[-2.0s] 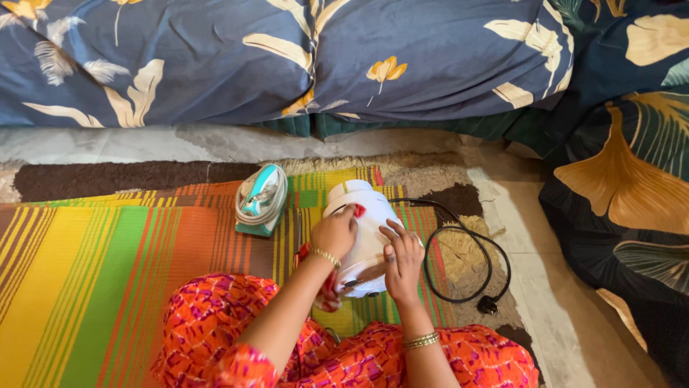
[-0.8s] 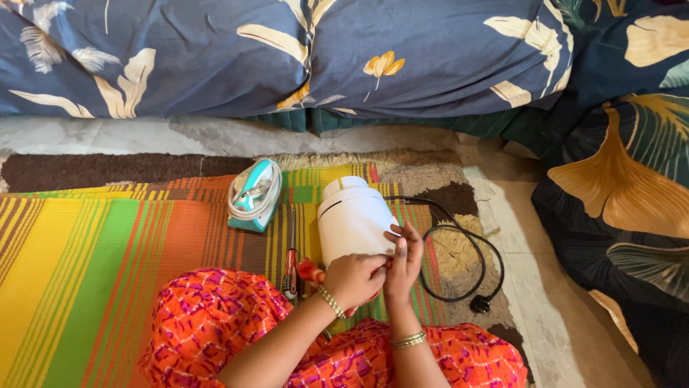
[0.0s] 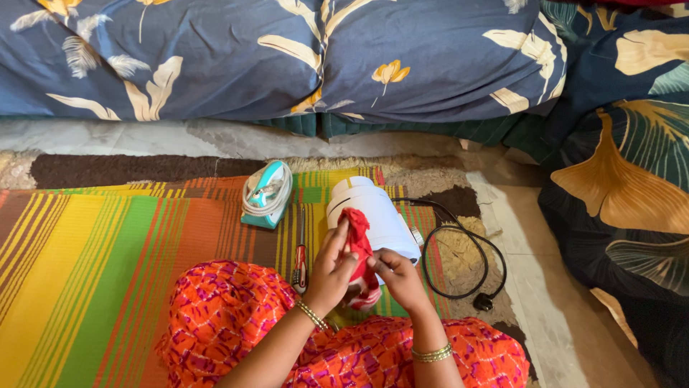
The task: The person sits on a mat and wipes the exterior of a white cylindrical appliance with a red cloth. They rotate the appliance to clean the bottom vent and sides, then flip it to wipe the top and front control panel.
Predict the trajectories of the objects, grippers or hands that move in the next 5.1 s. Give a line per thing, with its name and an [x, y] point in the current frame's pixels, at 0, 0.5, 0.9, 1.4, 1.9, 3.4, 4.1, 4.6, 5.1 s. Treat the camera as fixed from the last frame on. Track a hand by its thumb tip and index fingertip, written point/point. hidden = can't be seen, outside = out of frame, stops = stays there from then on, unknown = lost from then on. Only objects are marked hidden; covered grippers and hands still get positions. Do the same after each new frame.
white cylindrical mixer base: [372, 224] [372, 224] [372, 224] [372, 224] [366, 222] [346, 206] [339, 198] [318, 192] [313, 192]
red patterned cloth: [360, 253] [360, 247] [375, 260] [433, 263] [401, 282] [405, 295] [388, 290] [393, 288] [400, 278]
left hand: [352, 254]/[346, 217] [357, 258]/[341, 212] [365, 251]/[346, 213] [401, 305]/[397, 301] [374, 272]/[361, 220] [370, 266]/[358, 226] stops
right hand: [368, 260]/[365, 263] [363, 265]/[368, 262] [409, 261]/[398, 257] [485, 263]/[463, 221] [392, 265]/[398, 236] [396, 257]/[408, 228] [376, 259]/[382, 227] [394, 253]/[385, 236] [391, 237]/[387, 233]

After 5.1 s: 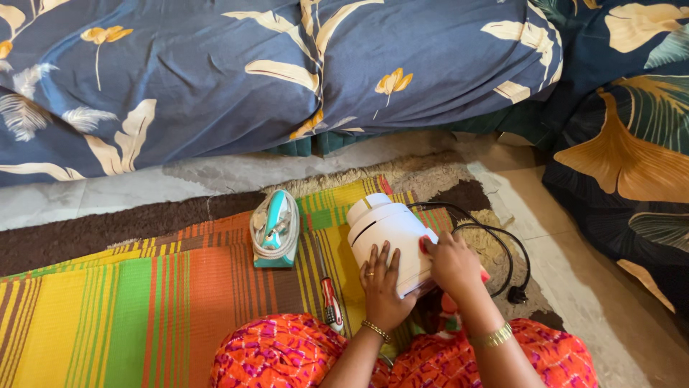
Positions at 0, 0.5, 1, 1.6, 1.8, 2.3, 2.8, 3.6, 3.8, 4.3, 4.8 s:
white cylindrical mixer base: [392, 239] [391, 240] [391, 240] [392, 241] [393, 242] [395, 243] [407, 253] [391, 246] [403, 246] [401, 237] [397, 240]
red patterned cloth: [452, 293] [453, 276] [464, 288] [459, 294] [463, 293] [454, 307] [453, 338] [487, 367] [506, 322] [496, 246] [496, 246]
left hand: [415, 290]/[398, 250] [417, 290]/[397, 250] [417, 288]/[399, 251] [416, 289]/[397, 251] [416, 287]/[397, 250] [415, 287]/[398, 250] [413, 290]/[390, 255] [402, 297]/[384, 272] [404, 297]/[387, 273] [406, 283]/[351, 252] [353, 229]/[358, 224]
right hand: [434, 252]/[425, 247] [427, 238]/[428, 238] [419, 259]/[421, 258] [441, 253]/[441, 249] [424, 266]/[424, 260] [441, 256]/[441, 249] [437, 286]/[445, 248] [465, 206]/[510, 156] [499, 207]/[509, 182] [432, 271]/[428, 267] [432, 276]/[422, 259]

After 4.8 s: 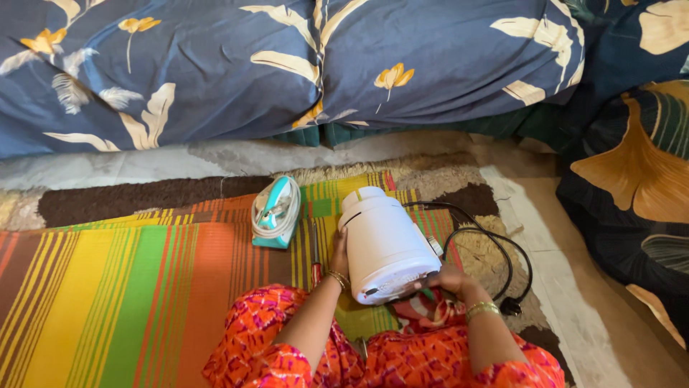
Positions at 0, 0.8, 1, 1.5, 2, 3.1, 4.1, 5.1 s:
white cylindrical mixer base: [385, 245] [421, 263] [419, 262] [418, 254] [392, 255] [371, 241] [374, 241] [366, 235]
red patterned cloth: [427, 311] [427, 311] [427, 311] [427, 311] hidden [446, 281] [444, 294] [398, 295]
left hand: [342, 228]/[353, 224] [357, 246]/[399, 270] [361, 248]/[396, 283] [359, 233]/[376, 228] [339, 217]/[359, 220] [338, 232]/[349, 199] [337, 237]/[348, 197] [402, 282]/[400, 255]
right hand: [418, 287]/[414, 269] [454, 258]/[465, 256] [451, 253]/[459, 256] [472, 222]/[460, 231] [455, 241]/[441, 245] [463, 226]/[453, 224] [452, 229]/[446, 229] [417, 259]/[411, 252]

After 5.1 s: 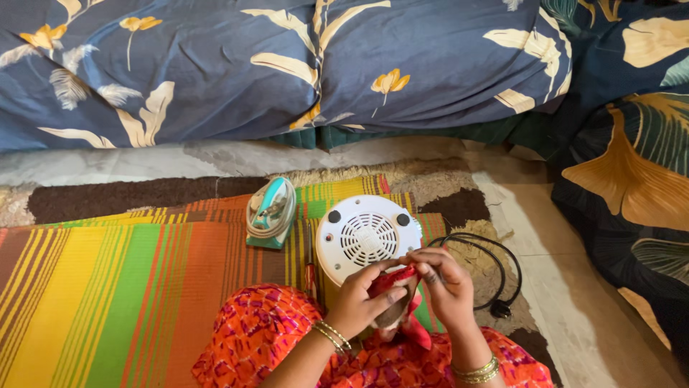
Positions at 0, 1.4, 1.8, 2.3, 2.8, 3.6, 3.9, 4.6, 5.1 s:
red patterned cloth: [398, 302] [214, 264] [283, 264] [304, 257] [300, 261] [306, 255] [303, 262] [306, 245] [303, 247]
left hand: [403, 289]/[400, 262] [205, 245]/[188, 243] [339, 231]/[346, 222] [346, 224]/[345, 215] [343, 225]/[342, 221] [345, 221]/[343, 214] [338, 232]/[338, 230] [353, 216]/[356, 210] [351, 219]/[357, 209]
right hand: [417, 266]/[412, 259] [394, 261]/[393, 250] [368, 266]/[364, 255] [365, 266]/[364, 258] [367, 264]/[365, 259] [367, 266]/[364, 261] [369, 271]/[374, 262] [408, 256]/[425, 230] [406, 258]/[424, 230]

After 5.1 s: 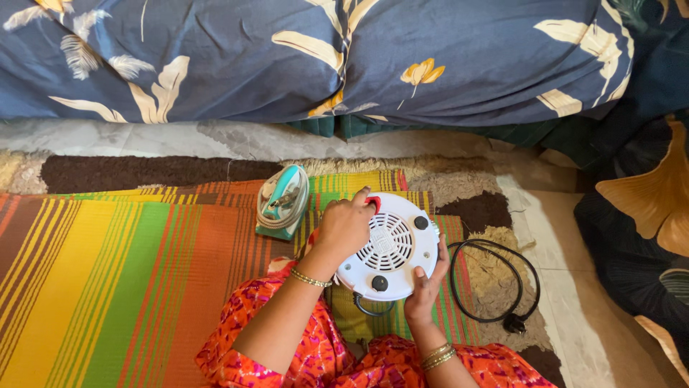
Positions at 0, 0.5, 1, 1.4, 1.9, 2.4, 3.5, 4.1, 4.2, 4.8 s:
white cylindrical mixer base: [388, 246] [386, 244] [385, 244] [388, 244] [388, 246] [388, 245] [381, 245] [378, 243] [378, 244] [375, 234]
red patterned cloth: [309, 246] [313, 255] [323, 252] [320, 243] [353, 235] [328, 274] [332, 259] [332, 256] [331, 257] [336, 303]
left hand: [362, 219]/[369, 209] [371, 230]/[373, 226] [373, 232]/[371, 222] [363, 234]/[360, 225] [350, 245]/[348, 237] [366, 284]/[363, 280] [326, 223]/[335, 205] [331, 226]/[342, 213] [331, 226]/[341, 214] [341, 288]/[370, 281]
right hand: [419, 267]/[441, 237] [401, 276]/[392, 264] [391, 273]/[386, 265] [393, 274]/[389, 266] [395, 274]/[390, 267] [397, 275]/[393, 268] [404, 274]/[398, 262] [400, 272]/[395, 262] [400, 272]/[395, 261] [392, 289]/[396, 273]

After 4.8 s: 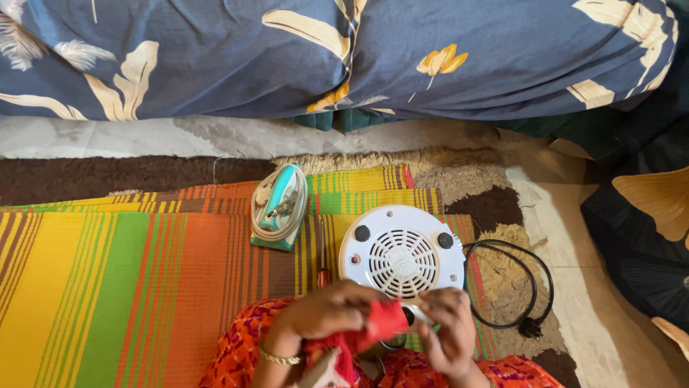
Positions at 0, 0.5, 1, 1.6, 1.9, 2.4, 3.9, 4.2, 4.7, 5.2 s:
white cylindrical mixer base: [402, 260] [402, 260] [402, 260] [402, 260] [402, 260] [391, 266] stops
red patterned cloth: [355, 336] [403, 362] [481, 346] [442, 323] [470, 328] [452, 281] [435, 285] [437, 288] [435, 287] [428, 278]
left hand: [361, 320]/[390, 308] [395, 384]/[388, 347] [409, 350]/[407, 333] [434, 296]/[426, 304] [452, 317]/[438, 312] [353, 233]/[335, 206] [371, 242]/[369, 214] [369, 243]/[365, 212] [367, 243]/[365, 219] [369, 243]/[356, 213]
right hand: [420, 321]/[425, 304] [408, 361]/[425, 348] [532, 328]/[518, 320] [464, 333]/[462, 326] [503, 326]/[472, 276] [443, 270]/[462, 238] [394, 230]/[396, 210] [387, 240]/[386, 218] [386, 238]/[387, 218] [383, 226]/[392, 205]

